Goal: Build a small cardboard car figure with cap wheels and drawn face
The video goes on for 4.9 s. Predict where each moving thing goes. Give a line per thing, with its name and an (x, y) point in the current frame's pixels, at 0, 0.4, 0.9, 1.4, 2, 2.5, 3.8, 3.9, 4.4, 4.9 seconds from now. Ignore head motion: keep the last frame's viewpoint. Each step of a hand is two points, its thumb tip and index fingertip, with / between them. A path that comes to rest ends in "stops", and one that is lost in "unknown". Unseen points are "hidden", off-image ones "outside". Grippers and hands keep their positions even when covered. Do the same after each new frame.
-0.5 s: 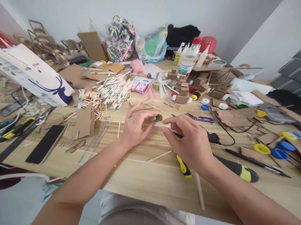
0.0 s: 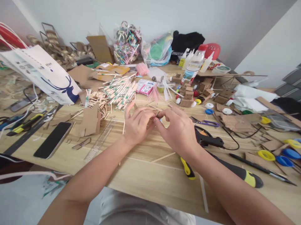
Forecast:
small folded cardboard box piece: (157, 116) (158, 112) (152, 115) (153, 115) (153, 115) (153, 116) (152, 111) (151, 110) (153, 114) (153, 114)
left hand: (156, 118)/(154, 119) (144, 110)/(145, 109) (146, 111)/(149, 108) (147, 114)/(149, 108) (147, 112)/(149, 109) (149, 116)/(151, 115) (153, 114)/(148, 108) (151, 114)/(148, 107) (150, 117)/(154, 110) (151, 117)/(154, 109)
right hand: (154, 117)/(156, 120) (162, 113)/(158, 115) (157, 113)/(152, 116) (162, 110)/(154, 112) (172, 109)/(170, 113) (169, 109)/(163, 113) (152, 117)/(155, 115) (150, 119)/(154, 114) (162, 114)/(158, 115) (159, 114)/(153, 109)

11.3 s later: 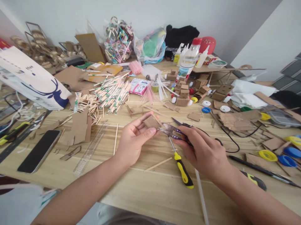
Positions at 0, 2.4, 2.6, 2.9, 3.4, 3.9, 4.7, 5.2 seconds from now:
small folded cardboard box piece: (151, 123) (146, 117) stops
purple-handled scissors: (175, 133) hidden hidden (211, 119) hidden hidden (217, 126) (217, 126)
left hand: (159, 129)/(152, 112) (108, 95)/(109, 112) (122, 99)/(116, 104) (125, 102)/(123, 108) (121, 109)/(124, 112) (124, 109)/(127, 114) (129, 111)/(133, 114) (129, 111)/(133, 114)

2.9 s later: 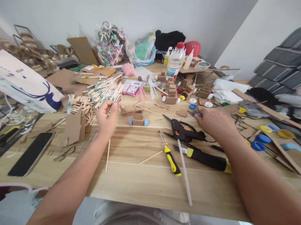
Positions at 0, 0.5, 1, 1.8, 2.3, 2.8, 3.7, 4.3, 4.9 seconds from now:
small flat cardboard square: (182, 113) (182, 113) (182, 113) (182, 113) (181, 113) (175, 103) (137, 106) (133, 104) (139, 107)
left hand: (117, 101)/(116, 107) (114, 108)/(116, 111) (116, 108)/(120, 112) (121, 109)/(125, 112) (121, 110)/(125, 112) (124, 110)/(128, 112) (130, 111)/(132, 105) (131, 101)/(134, 99) (143, 103)/(143, 102)
right hand: (196, 115)/(195, 117) (183, 111)/(179, 116) (163, 107)/(162, 107) (185, 100)/(180, 103) (182, 112)/(179, 114) (174, 101)/(174, 103) (138, 105)/(136, 104) (147, 103)/(144, 103) (140, 108)/(142, 106)

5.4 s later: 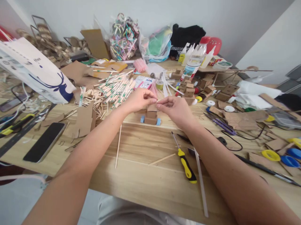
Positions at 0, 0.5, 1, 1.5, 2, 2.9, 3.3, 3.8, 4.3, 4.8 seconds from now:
left hand: (156, 103)/(155, 102) (156, 104)/(155, 103) (152, 116)/(150, 100) (151, 116)/(148, 99) (151, 116)/(148, 99) (151, 116)/(149, 100) (151, 116)/(149, 101) (151, 111)/(149, 110) stops
right hand: (153, 107)/(155, 106) (154, 107)/(157, 107) (153, 107)/(156, 107) (153, 107)/(158, 107) (151, 108)/(160, 107) (151, 108)/(159, 108) (151, 108)/(158, 108) (152, 108)/(157, 107) (151, 107)/(158, 107) (179, 90)/(181, 95)

